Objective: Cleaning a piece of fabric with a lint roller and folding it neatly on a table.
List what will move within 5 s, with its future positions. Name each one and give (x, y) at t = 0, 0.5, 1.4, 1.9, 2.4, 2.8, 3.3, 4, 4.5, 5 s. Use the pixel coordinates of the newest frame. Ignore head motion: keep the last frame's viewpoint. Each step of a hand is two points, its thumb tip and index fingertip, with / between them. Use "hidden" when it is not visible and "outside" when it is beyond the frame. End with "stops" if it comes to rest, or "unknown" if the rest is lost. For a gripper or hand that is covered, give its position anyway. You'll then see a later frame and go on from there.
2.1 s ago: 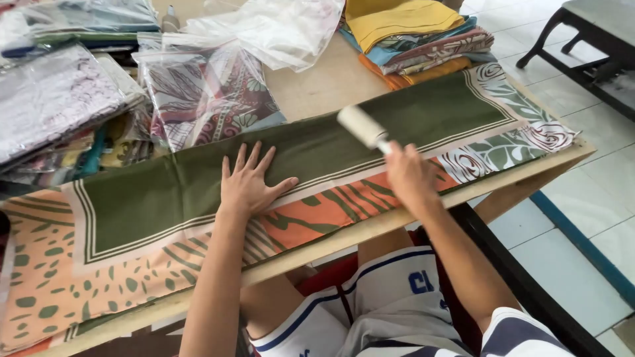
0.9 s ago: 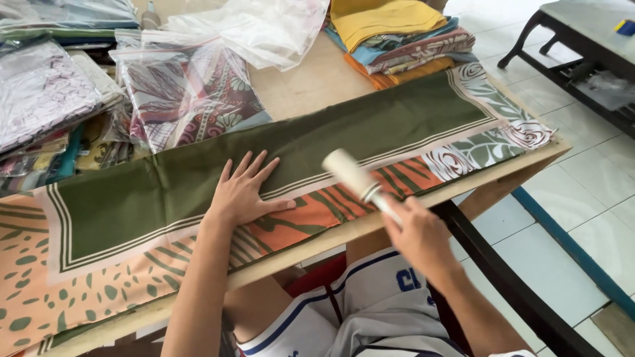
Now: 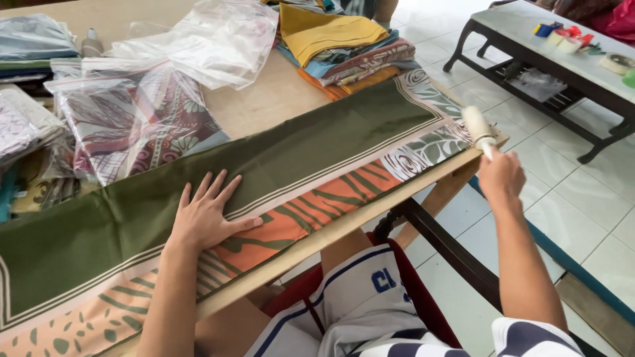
white lint roller: (481, 133) (415, 126) (412, 94) (265, 183) (323, 146) (361, 144) (308, 219) (284, 240) (355, 180) (285, 196)
left hand: (260, 222)/(239, 176) (257, 225)/(238, 179) (259, 225)/(238, 178) (215, 197)/(186, 176) (219, 204)/(183, 174) (221, 204)/(184, 173) (258, 207)/(254, 176) (219, 196)/(208, 176) (150, 185)/(142, 167) (96, 220)/(46, 213)
right hand: (484, 157)/(489, 156) (433, 148)/(433, 139) (422, 119)/(423, 110) (294, 210)/(284, 191) (346, 183)/(344, 164) (375, 184)/(375, 171) (334, 248)/(332, 235) (317, 268)/(311, 255) (378, 219)/(378, 207) (322, 240)/(311, 217)

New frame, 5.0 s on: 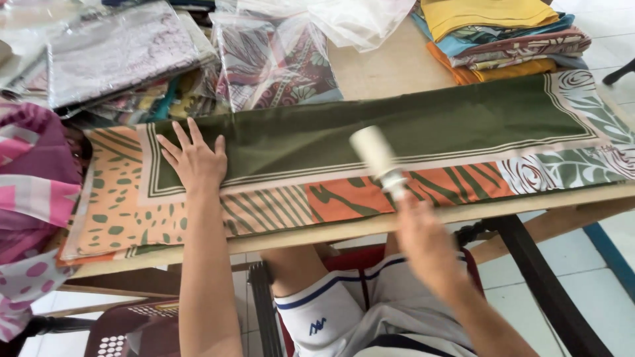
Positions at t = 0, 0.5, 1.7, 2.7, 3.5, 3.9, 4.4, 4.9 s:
white lint roller: (383, 168) (326, 170) (447, 160) (308, 225) (211, 216) (99, 235) (218, 181) (215, 173)
left hand: (222, 139)/(191, 122) (218, 140)/(187, 127) (306, 227)/(302, 202) (302, 255)/(293, 243) (220, 256)/(204, 249) (111, 268)/(86, 262) (212, 213)/(208, 213) (212, 206)/(216, 191)
right hand: (406, 221)/(403, 196) (363, 221)/(353, 195) (472, 217)/(474, 196) (397, 178)/(400, 141) (370, 185)/(369, 167) stops

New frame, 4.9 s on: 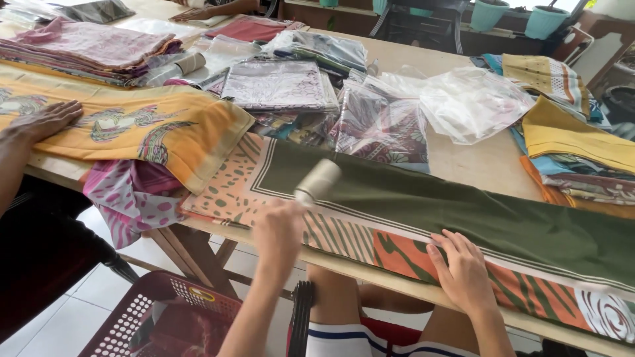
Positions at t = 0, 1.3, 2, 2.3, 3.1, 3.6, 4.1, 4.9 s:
white lint roller: (312, 188) (230, 164) (240, 159) (242, 161) (278, 178) (208, 163) (284, 178) (198, 181)
left hand: (298, 212)/(305, 202) (225, 184)/(216, 182) (229, 181)/(227, 179) (238, 184)/(228, 185) (268, 214)/(263, 208) (203, 184)/(197, 187) (273, 201)/(268, 205) (194, 200)/(188, 201)
right hand: (432, 249)/(434, 238) (473, 255)/(468, 258) unknown

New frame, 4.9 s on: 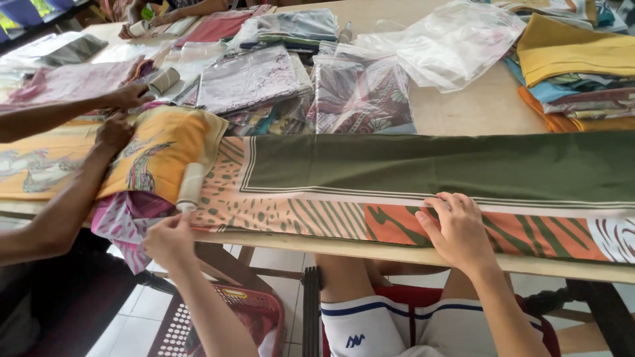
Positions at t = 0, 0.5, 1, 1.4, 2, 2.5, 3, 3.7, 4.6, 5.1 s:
white lint roller: (189, 195) (296, 204) (277, 207) (313, 196) (627, 213) (536, 215) (480, 215) outside outside (499, 99)
left hand: (191, 214)/(185, 216) (287, 230)/(278, 226) (278, 242)/(277, 233) (285, 203)/(296, 203) (315, 207)/(279, 183) (365, 228)/(332, 191) (362, 227)/(328, 192) (363, 227)/(327, 192) (356, 236)/(324, 193) (365, 234)/(334, 191)
right hand: (421, 216)/(427, 206) (424, 219)/(431, 209) (387, 249)/(377, 252) (327, 247)/(337, 251) (593, 260)/(602, 271) (546, 272)/(561, 268) (513, 263)/(520, 239) outside outside (523, 140)/(528, 124)

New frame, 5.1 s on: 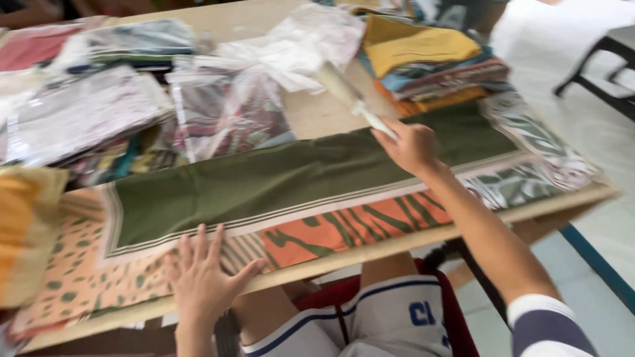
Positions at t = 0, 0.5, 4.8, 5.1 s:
white lint roller: (352, 97) (236, 108) stops
green scarf with orange patterned border: (298, 206) (298, 206) (321, 204) (315, 209)
left hand: (264, 261)/(221, 224) (246, 249)/(214, 227) (93, 250)/(86, 212) (172, 190)/(146, 180)
right hand: (380, 130)/(381, 115) (284, 126)/(289, 110) (538, 137)/(543, 116) (456, 119)/(472, 111)

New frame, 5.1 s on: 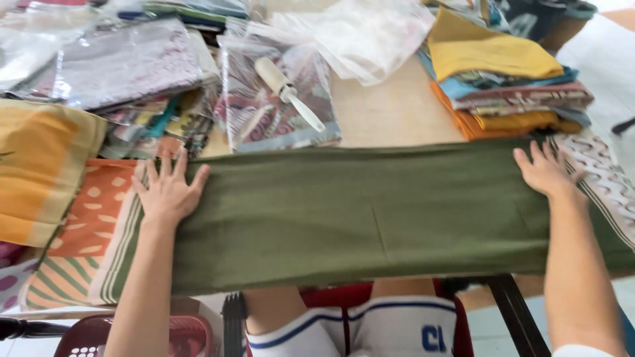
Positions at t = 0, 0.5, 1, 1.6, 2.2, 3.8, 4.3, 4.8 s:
white lint roller: (285, 90) (285, 90) (289, 117) (415, 180) outside outside (617, 250) (542, 241)
left hand: (207, 167)/(183, 150) (212, 170)/(187, 156) (214, 159)/(181, 125) (286, 173)/(277, 147) (287, 177)/(277, 146) (279, 174)/(274, 146) stops
right hand: (516, 147)/(535, 142) (379, 95)/(380, 95) (318, 147)/(321, 138) (438, 210)/(420, 178) outside outside (634, 291)/outside (563, 288)/(561, 285)

